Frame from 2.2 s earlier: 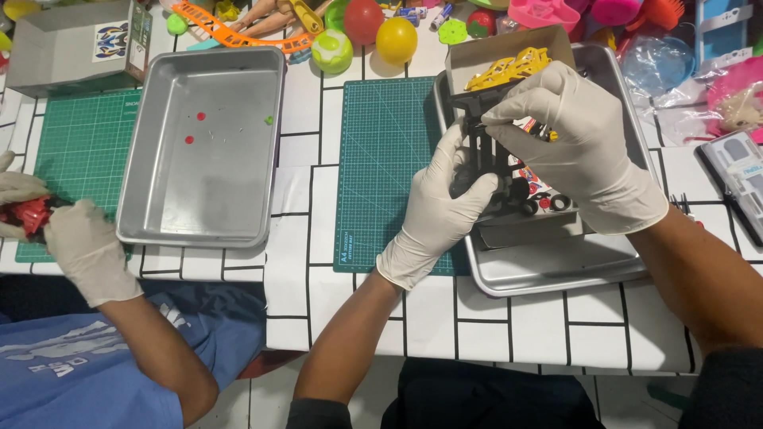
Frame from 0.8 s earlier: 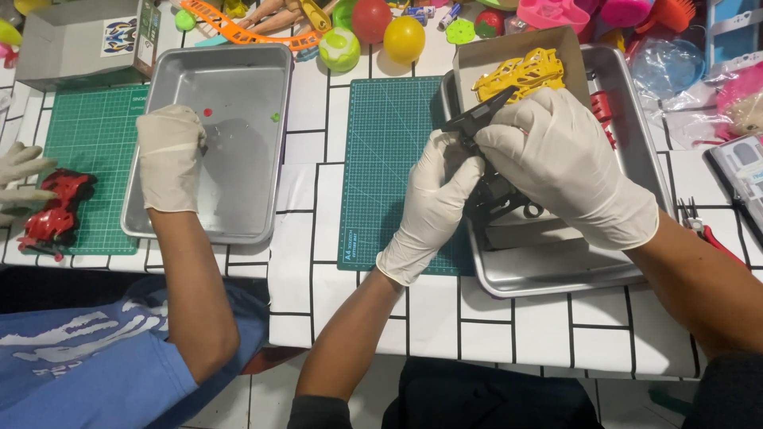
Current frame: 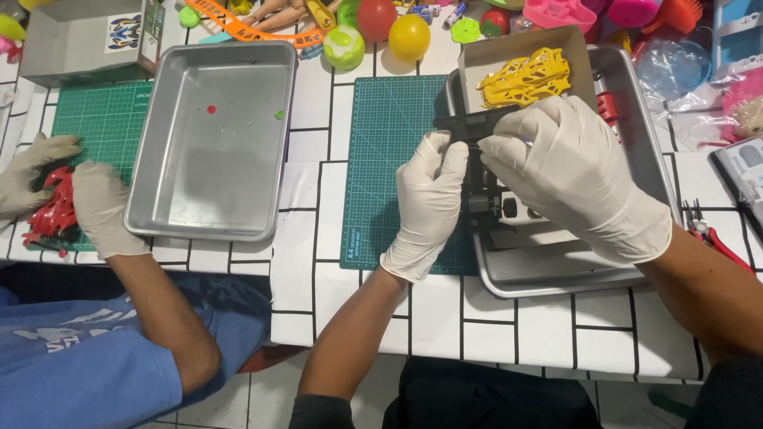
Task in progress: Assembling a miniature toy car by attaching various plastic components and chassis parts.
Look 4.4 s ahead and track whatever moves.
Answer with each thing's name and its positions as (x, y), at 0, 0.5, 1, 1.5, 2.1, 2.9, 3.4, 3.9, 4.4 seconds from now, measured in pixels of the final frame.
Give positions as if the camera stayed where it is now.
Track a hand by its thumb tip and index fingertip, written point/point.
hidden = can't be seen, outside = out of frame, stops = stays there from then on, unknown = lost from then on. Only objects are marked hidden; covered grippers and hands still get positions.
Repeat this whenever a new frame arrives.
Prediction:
left hand: (460, 144)/(460, 158) (463, 145)/(465, 152) (464, 146)/(461, 152) (466, 149)/(462, 147) stops
right hand: (487, 138)/(497, 140) (493, 134)/(502, 142) (493, 140)/(502, 140) (495, 136)/(504, 141) (499, 125)/(510, 141) (494, 131)/(495, 140) (496, 132)/(502, 138) (504, 126)/(508, 140) (490, 135)/(497, 137)

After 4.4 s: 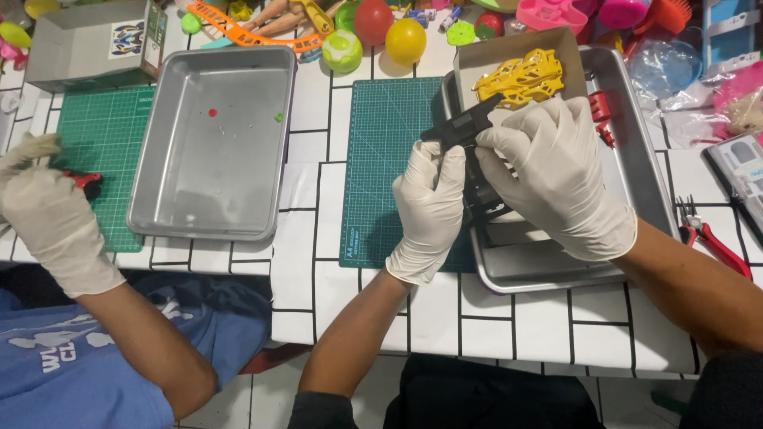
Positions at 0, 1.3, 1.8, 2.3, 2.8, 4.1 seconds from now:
right hand: (482, 133)/(489, 134) (487, 127)/(491, 134) (491, 124)/(496, 136) (501, 121)/(512, 137) (491, 122)/(506, 138) (503, 118)/(514, 119)

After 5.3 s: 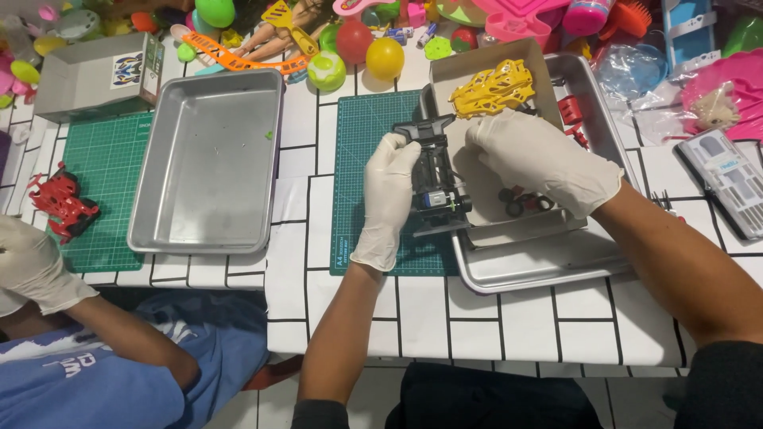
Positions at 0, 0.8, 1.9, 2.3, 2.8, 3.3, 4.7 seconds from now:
black toy car chassis: (432, 174) (430, 170) (425, 172) (426, 166) (428, 162) (432, 157) (427, 147)
left hand: (419, 147)/(422, 148) (411, 143)/(409, 151) (399, 146)/(402, 156) (403, 141)/(420, 132) (410, 146)/(419, 128) (415, 143)/(415, 120) (410, 139)/(395, 115)
right hand: (481, 154)/(482, 147) (511, 106)/(503, 102) (536, 112)/(535, 110) (534, 118)/(528, 115) (551, 125)/(523, 105) (523, 101)/(510, 68) (524, 112)/(527, 61)

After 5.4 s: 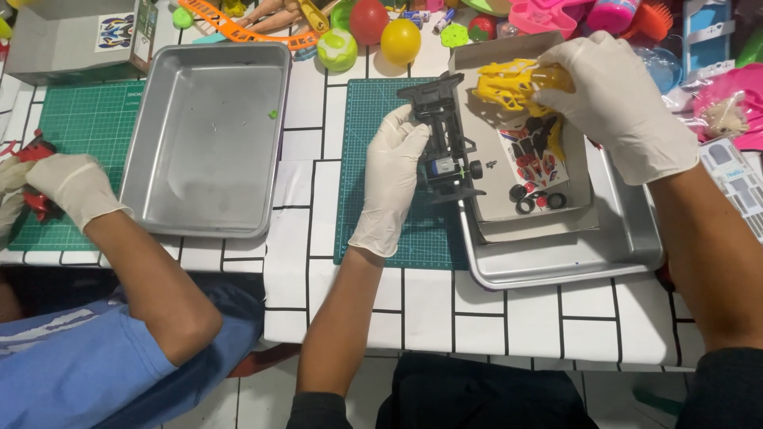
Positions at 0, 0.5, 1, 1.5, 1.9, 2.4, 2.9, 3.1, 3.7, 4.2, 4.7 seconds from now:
black toy car chassis: (442, 138) (442, 144) (440, 145) (440, 144) (441, 145) (439, 143) (441, 144) (443, 144) (442, 144) (447, 149) (453, 159)
yellow toy car body shell: (522, 85) (510, 83) (502, 81) stops
left hand: (426, 127)/(416, 103) (423, 129)/(417, 104) (422, 129)/(417, 105) (422, 130)/(417, 104) (423, 129)/(417, 104) (423, 128)/(415, 108) (426, 129)/(419, 107) (426, 130)/(421, 110) (428, 130)/(422, 109) (435, 132)/(437, 117) (441, 138)/(438, 118)
right hand: (540, 100)/(545, 62) (536, 103)/(536, 80) (548, 125)/(536, 120) (555, 97)/(560, 94) (574, 111)/(556, 103) (563, 139)/(575, 145) (569, 133)/(570, 135) (561, 126)/(563, 134) (516, 134)/(508, 132) (512, 156)/(536, 170) (506, 163)/(519, 158)

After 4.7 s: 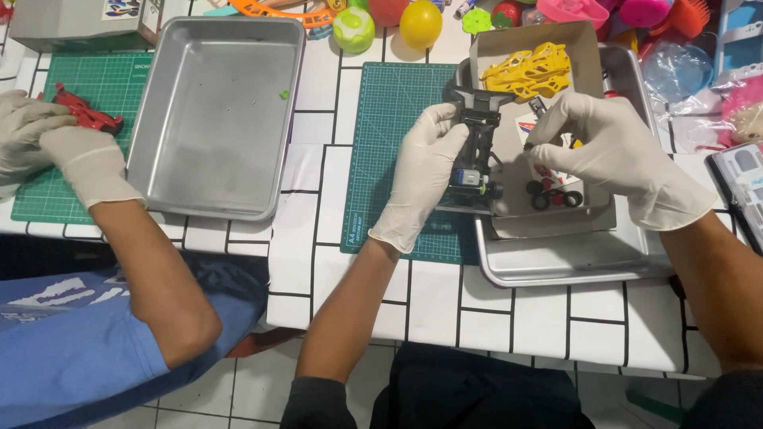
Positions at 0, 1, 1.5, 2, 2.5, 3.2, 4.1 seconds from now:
black toy car chassis: (473, 150) (481, 164) (483, 164) (486, 162) (498, 167) (501, 168) (504, 167)
left hand: (463, 127)/(459, 106) (476, 133)/(467, 136) (475, 132)/(468, 132) (476, 132)/(470, 129) (486, 138)/(482, 123) (488, 141)/(483, 122) (491, 143)/(486, 127)
right hand: (531, 157)/(545, 153) (509, 128)/(506, 135) (500, 124)/(497, 129) (525, 129)/(551, 80) (513, 141)/(532, 63) (510, 144)/(515, 83) (527, 147)/(526, 88)

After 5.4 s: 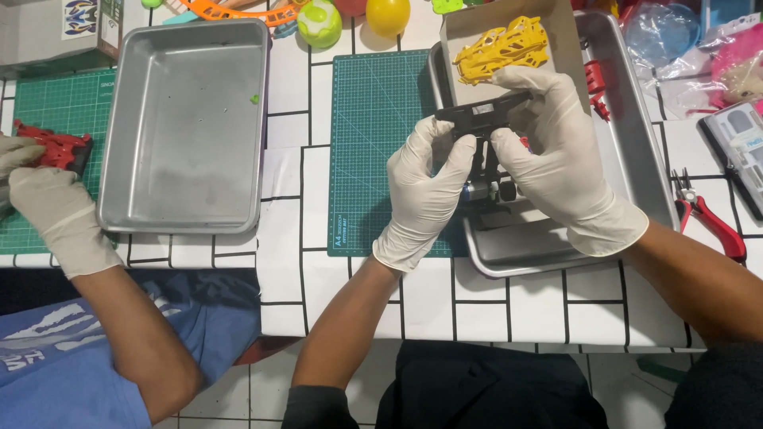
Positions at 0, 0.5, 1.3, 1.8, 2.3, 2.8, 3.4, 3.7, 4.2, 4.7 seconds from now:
right hand: (502, 130)/(508, 76) (499, 131)/(503, 76) (496, 134)/(503, 83) (494, 131)/(503, 87) (496, 139)/(496, 97) (494, 143)/(503, 88) (499, 112)/(490, 125) (493, 117)/(496, 119) (512, 113)/(502, 119) (505, 114)/(492, 108)

